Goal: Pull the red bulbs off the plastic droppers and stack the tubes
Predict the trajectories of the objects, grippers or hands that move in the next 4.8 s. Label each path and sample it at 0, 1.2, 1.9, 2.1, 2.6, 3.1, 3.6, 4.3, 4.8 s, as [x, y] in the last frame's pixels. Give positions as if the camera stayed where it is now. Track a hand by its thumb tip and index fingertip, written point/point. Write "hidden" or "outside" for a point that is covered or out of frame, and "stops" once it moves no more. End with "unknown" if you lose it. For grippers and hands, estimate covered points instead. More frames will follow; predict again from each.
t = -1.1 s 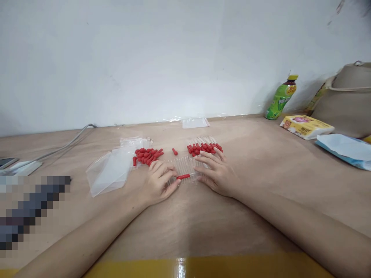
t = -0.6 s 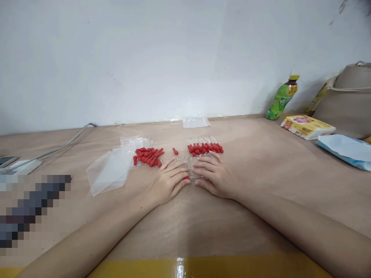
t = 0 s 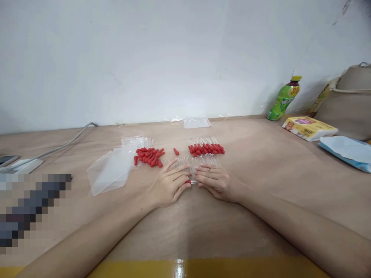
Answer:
red rubber bulb: [188, 182] [149, 139] hidden hidden hidden hidden hidden hidden hidden
clear dropper tube: [194, 182] [200, 160] hidden hidden hidden hidden hidden hidden hidden
red rubber bulb: hidden hidden hidden hidden [188, 146] [181, 173] [187, 178] [189, 182] [187, 186]
clear dropper tube: hidden hidden hidden hidden hidden [195, 168] [194, 178] [194, 182] [194, 185]
left hand: [189, 183]/[191, 182] [151, 141]/[149, 140] [196, 153]/[195, 145] [198, 150]/[197, 146] [192, 145]/[193, 146] [175, 175]/[177, 171] [189, 182]/[192, 175] [189, 185]/[191, 184] [188, 187]/[191, 187]
right hand: [200, 185]/[194, 180] [207, 166]/[202, 164] [198, 177]/[198, 168] [202, 168]/[202, 165] [206, 165]/[204, 165] [200, 175]/[198, 156] [198, 180]/[194, 176] [200, 186]/[192, 181] [203, 187]/[195, 183]

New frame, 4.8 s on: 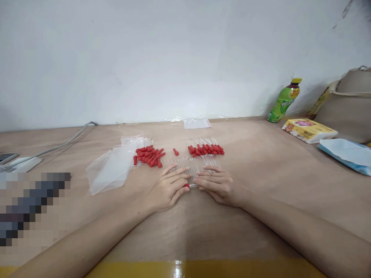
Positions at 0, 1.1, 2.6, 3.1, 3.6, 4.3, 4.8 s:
red rubber bulb: [187, 186] [143, 145] hidden hidden hidden hidden hidden
clear dropper tube: [194, 185] [203, 159] hidden hidden hidden hidden hidden
red rubber bulb: hidden hidden [188, 146] [180, 170] [187, 177] [188, 183] [187, 187]
clear dropper tube: hidden hidden hidden [194, 170] [195, 177] [194, 183] [194, 187]
left hand: [187, 188]/[190, 187] [151, 146]/[150, 141] [189, 148]/[187, 145] [175, 171]/[178, 169] [188, 183]/[192, 173] [189, 185]/[192, 184] [187, 189]/[191, 189]
right hand: [203, 188]/[194, 184] [210, 165]/[204, 161] [208, 162]/[207, 165] [204, 169]/[203, 151] [200, 179]/[195, 176] [200, 185]/[192, 180] [204, 189]/[193, 183]

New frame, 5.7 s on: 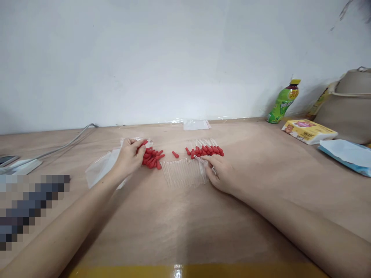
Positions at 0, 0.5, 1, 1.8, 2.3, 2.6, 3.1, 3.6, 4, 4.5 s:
red rubber bulb: [143, 144] [143, 152] hidden hidden hidden hidden hidden hidden hidden hidden
red rubber bulb: [188, 151] [188, 151] [188, 151] [182, 166] [178, 176] [185, 179] [188, 182] [188, 184] [186, 185] [166, 163]
clear dropper tube: hidden hidden hidden [184, 134] [190, 173] [193, 179] [193, 181] [194, 185] [193, 185] [201, 171]
left hand: [146, 146]/[149, 142] [154, 156]/[149, 154] [172, 154]/[167, 153] [183, 144]/[181, 138] [177, 176]/[180, 174] [184, 182]/[188, 177] [189, 183]/[191, 181] [187, 186]/[191, 185] [186, 187]/[190, 186] [167, 165]/[170, 164]
right hand: [208, 166]/[201, 159] [198, 175]/[198, 173] [201, 171]/[200, 169] [209, 164]/[206, 164] [199, 180]/[196, 166] [197, 182]/[194, 177] [197, 184]/[192, 181] [199, 187]/[192, 184] [203, 187]/[195, 184] [208, 175]/[202, 172]

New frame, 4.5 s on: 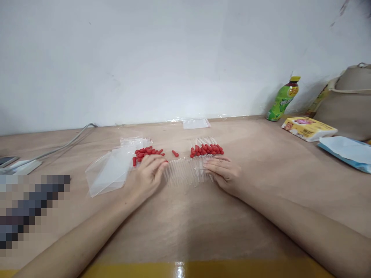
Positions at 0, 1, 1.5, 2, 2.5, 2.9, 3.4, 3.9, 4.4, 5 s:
red rubber bulb: hidden hidden hidden hidden hidden [183, 169] [185, 177] [190, 180] [188, 182] [178, 180]
clear dropper tube: hidden hidden hidden hidden hidden [196, 164] [198, 177] [195, 180] [194, 182] [202, 170]
left hand: [166, 163]/[170, 163] [186, 180]/[187, 165] [185, 184]/[191, 165] [194, 173]/[192, 158] [192, 147]/[186, 155] [181, 172]/[176, 172] [185, 181]/[182, 172] [191, 181]/[193, 179] [189, 184]/[191, 183] [178, 181]/[181, 179]
right hand: [208, 173]/[201, 170] [206, 168]/[202, 168] [194, 181]/[195, 166] [206, 164]/[205, 164] [212, 157]/[211, 161] [205, 168]/[205, 149] [200, 180]/[196, 175] [199, 182]/[194, 178] [201, 185]/[196, 182] [209, 172]/[205, 169]

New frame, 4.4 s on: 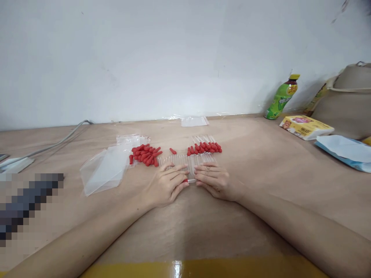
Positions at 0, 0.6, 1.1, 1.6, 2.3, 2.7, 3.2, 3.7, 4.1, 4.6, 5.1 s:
red rubber bulb: [185, 181] [176, 178] [142, 141] [144, 146] hidden hidden hidden hidden hidden hidden hidden
clear dropper tube: [192, 181] [200, 169] [201, 157] hidden hidden hidden hidden hidden hidden hidden hidden
red rubber bulb: hidden hidden hidden hidden hidden hidden [179, 147] [181, 172] [180, 177] [185, 177] [186, 181]
clear dropper tube: hidden hidden hidden hidden hidden hidden [184, 135] [195, 171] [192, 176] [192, 177] [191, 181]
left hand: [187, 183]/[189, 182] [176, 179]/[179, 177] [144, 144]/[141, 135] [147, 148]/[141, 147] [189, 152]/[182, 150] [191, 152]/[185, 153] [179, 152]/[176, 154] [176, 176]/[178, 173] [185, 179]/[187, 167] [189, 180]/[191, 174] [187, 183]/[189, 181]
right hand: [199, 183]/[194, 181] [207, 171]/[203, 168] [208, 162]/[203, 161] [196, 174]/[197, 166] [201, 188]/[200, 165] [200, 187]/[199, 163] [201, 176]/[202, 154] [198, 179]/[196, 164] [199, 178]/[194, 173] [196, 180]/[190, 173] [198, 183]/[192, 178]

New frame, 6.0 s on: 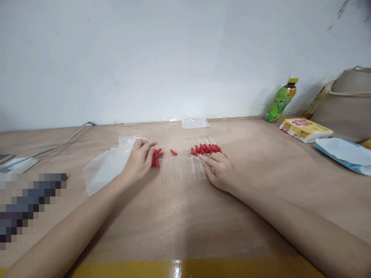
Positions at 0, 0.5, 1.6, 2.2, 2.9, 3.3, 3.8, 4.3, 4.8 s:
red rubber bulb: [153, 144] [144, 149] hidden hidden hidden hidden hidden hidden hidden
clear dropper with red bulb: hidden hidden [193, 150] [188, 145] [183, 140] [184, 167] [187, 174] [188, 179] [187, 181]
left hand: [153, 147]/[157, 145] [153, 148]/[150, 148] [156, 152]/[157, 152] [188, 147]/[183, 148] [180, 148]/[177, 152] [173, 171]/[173, 172] [181, 178]/[183, 170] [185, 182]/[189, 177] [185, 184]/[187, 182]
right hand: [206, 163]/[199, 157] [201, 166]/[200, 166] [196, 174]/[197, 167] [198, 173]/[199, 169] [202, 167]/[202, 156] [199, 176]/[198, 155] [195, 177]/[193, 174] [194, 182]/[188, 177] [196, 184]/[189, 181]

